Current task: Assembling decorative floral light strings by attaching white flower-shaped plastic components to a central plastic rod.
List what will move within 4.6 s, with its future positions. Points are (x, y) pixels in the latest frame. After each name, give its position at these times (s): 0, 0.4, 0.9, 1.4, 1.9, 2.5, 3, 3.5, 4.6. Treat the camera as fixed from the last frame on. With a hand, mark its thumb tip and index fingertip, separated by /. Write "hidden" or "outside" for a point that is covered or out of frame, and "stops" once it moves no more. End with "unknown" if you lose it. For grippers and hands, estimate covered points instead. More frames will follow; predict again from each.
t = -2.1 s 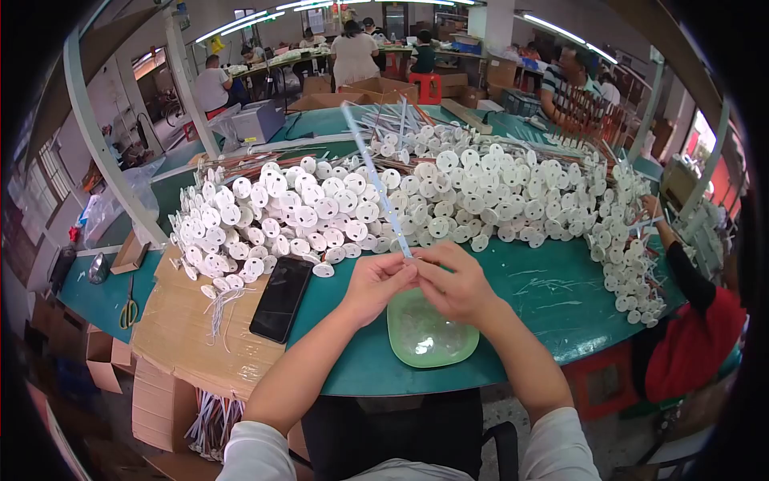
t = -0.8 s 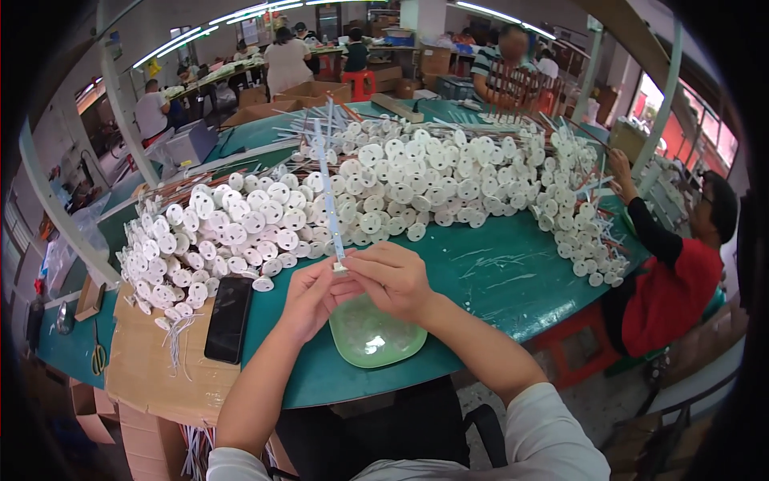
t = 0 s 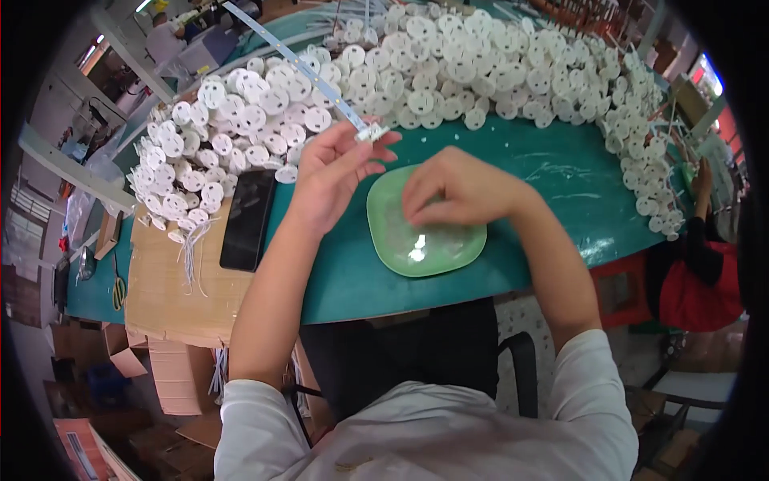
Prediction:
LED strip with round white base: (306, 72) (311, 80) (283, 153) (298, 175) (282, 184) (286, 171) (285, 181) (282, 171) hidden
left hand: (365, 146)/(379, 121) (365, 151)/(382, 126) (373, 159)/(375, 118) (374, 169)/(379, 128) (389, 179)/(378, 131) (374, 174)/(369, 125) (383, 179)/(372, 130) (379, 170)/(368, 122) (163, 285)/(163, 291)
right hand: (423, 222)/(415, 217) (421, 205)/(410, 192) (418, 160)/(415, 156) (408, 160)/(404, 154) (405, 169)/(407, 163) (402, 165)/(398, 162) (405, 165)/(403, 161) (400, 165)/(399, 158) (511, 205)/(522, 208)

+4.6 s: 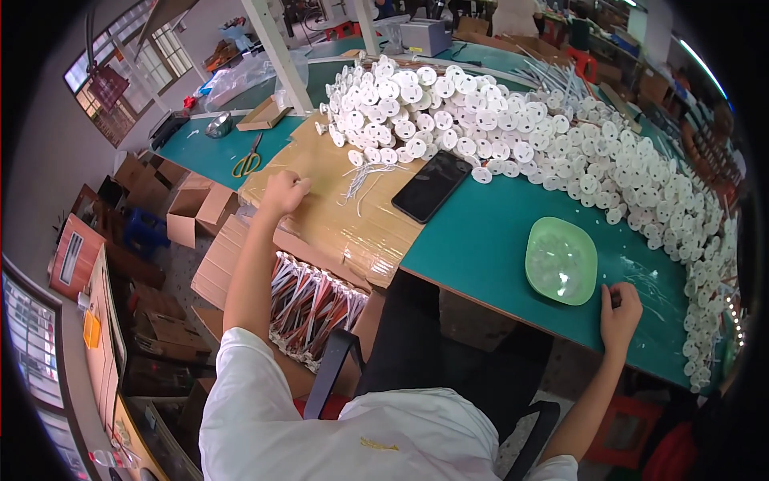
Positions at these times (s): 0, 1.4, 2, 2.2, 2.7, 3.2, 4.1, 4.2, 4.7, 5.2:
LED strip with round white base: hidden hidden hidden hidden (602, 85) (576, 104) (567, 129) (568, 131) (561, 125) (540, 120)
left hand: (307, 183)/(298, 187) (300, 163)/(282, 151) (303, 167)/(287, 155) (303, 167)/(287, 155) (522, 181)/(517, 179) (590, 163)/(603, 165) (564, 195)/(577, 185) (560, 190)/(576, 183) (564, 195)/(578, 181) (561, 191)/(564, 172)
right hand: (609, 288)/(615, 294) (565, 119)/(566, 113) (562, 127)/(560, 118) (565, 110)/(559, 102) (611, 112)/(614, 102) (580, 185)/(593, 154) (578, 208)/(579, 196) (576, 207)/(578, 195) (579, 203)/(580, 193) (549, 280)/(543, 266)

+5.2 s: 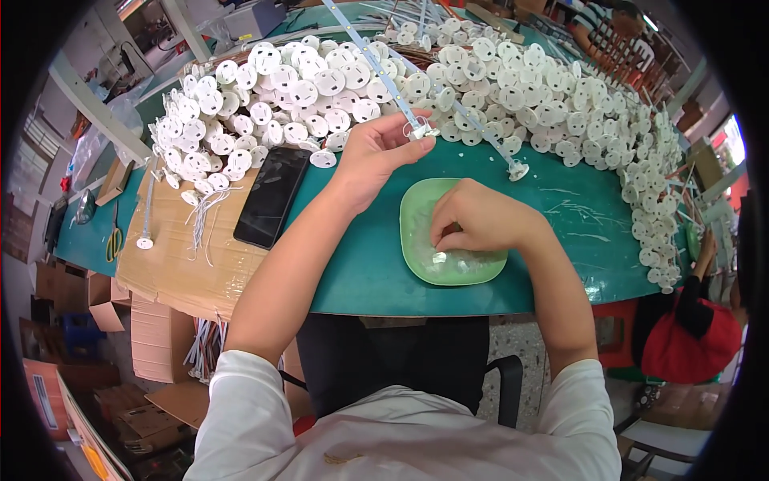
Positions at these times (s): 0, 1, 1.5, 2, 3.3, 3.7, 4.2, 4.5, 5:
LED strip with round white base: (375, 65) (359, 62) (337, 98) (339, 117) (298, 143) (296, 134) (313, 124) (313, 115) (302, 109)
left hand: (428, 145)/(429, 117) (431, 160)/(437, 118) (431, 174)/(430, 124) (424, 192)/(418, 136) (394, 176)/(371, 140) (390, 171)/(366, 135) (396, 178)/(375, 139) (389, 168)/(376, 130) (399, 183)/(381, 139)
right hand: (450, 252)/(438, 239) (450, 185)/(447, 179) (456, 171)/(454, 158) (453, 178)/(460, 171) (441, 185)/(445, 168) (433, 177)/(446, 162) (434, 185)/(444, 171) (429, 180)/(440, 170) (429, 189)/(438, 177)

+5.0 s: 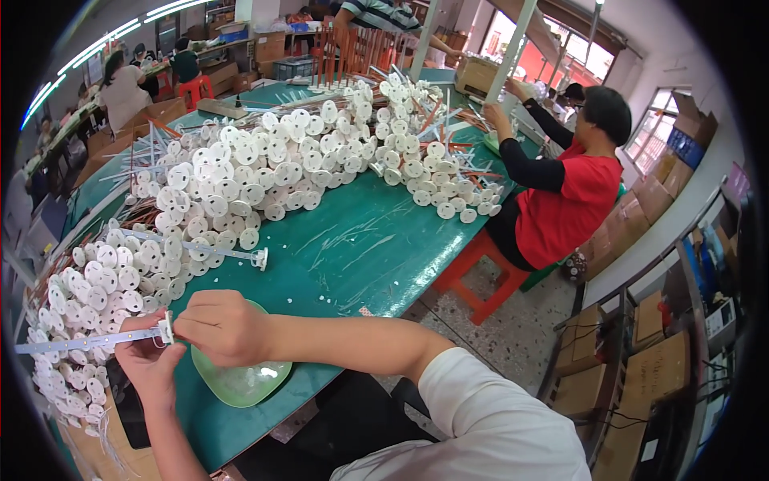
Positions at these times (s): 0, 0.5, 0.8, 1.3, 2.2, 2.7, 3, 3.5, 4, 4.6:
LED strip with round white base: (90, 343) hidden hidden (71, 435) hidden hidden hidden hidden hidden hidden
LED strip with round white base: (193, 247) (193, 247) (193, 247) (193, 247) (193, 247) (240, 344) (229, 391) (242, 419) outside outside
left hand: (178, 347)/(150, 320) (64, 422)/(62, 405) unknown
right hand: (192, 342)/(186, 334) (210, 249)/(209, 242) (212, 261)/(211, 254) (309, 287)/(311, 280) (275, 258)/(271, 241) (317, 389)/(314, 378) (334, 456)/(325, 460) (338, 478)/outside outside (246, 338)/(234, 331)

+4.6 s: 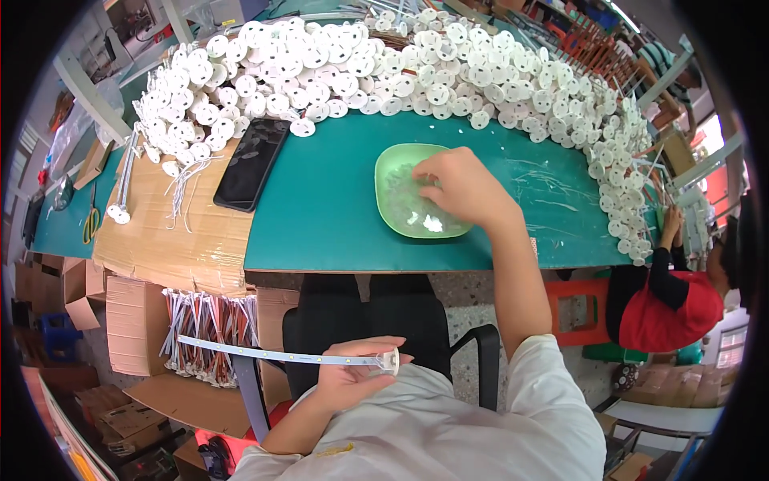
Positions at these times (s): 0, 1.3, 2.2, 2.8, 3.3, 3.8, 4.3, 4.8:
LED strip with round white base: (288, 356) (286, 380) (267, 379) (291, 376) (295, 382) (290, 386) (277, 379) (95, 183)
left hand: (388, 380)/(393, 350) (356, 395)/(338, 348) (377, 379)/(360, 346) (367, 391)/(350, 347) (373, 399)/(354, 354) (369, 396)/(348, 355) (361, 392)/(344, 352) (124, 233)/(114, 237)
right hand: (429, 186)/(423, 173) (364, 376)/(365, 369) (377, 365)/(378, 362) (376, 374)/(374, 369) (378, 372)/(379, 371) (375, 379)/(372, 374) (366, 374)/(366, 371) (475, 286)/(468, 287)

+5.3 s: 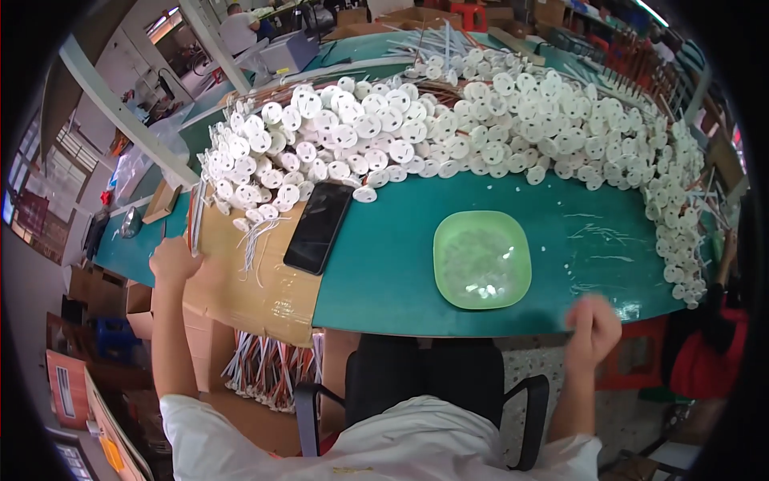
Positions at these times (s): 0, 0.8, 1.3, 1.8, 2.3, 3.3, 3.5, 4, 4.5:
LED strip with round white base: (195, 220) (217, 216) stops
LED strip with round white base: hidden (568, 192) (459, 335) (418, 348) (410, 330) (331, 312) (327, 316) (330, 332) (303, 338)
left hand: (198, 256)/(178, 251) (461, 390)/(459, 385) (475, 444)/(491, 415) (436, 436)/(454, 410) (424, 430)/(437, 407) (403, 415)/(413, 380) (397, 405)/(403, 371) (380, 407)/(394, 363) (347, 378)/(349, 343)
right hand: (579, 299)/(573, 314) (576, 215)/(577, 186) (473, 437)/(475, 433) (450, 425)/(453, 429) (437, 426)/(436, 429) (514, 283)/(515, 275) (508, 282)/(509, 273) (412, 398)/(410, 385) (492, 453)/(487, 431)

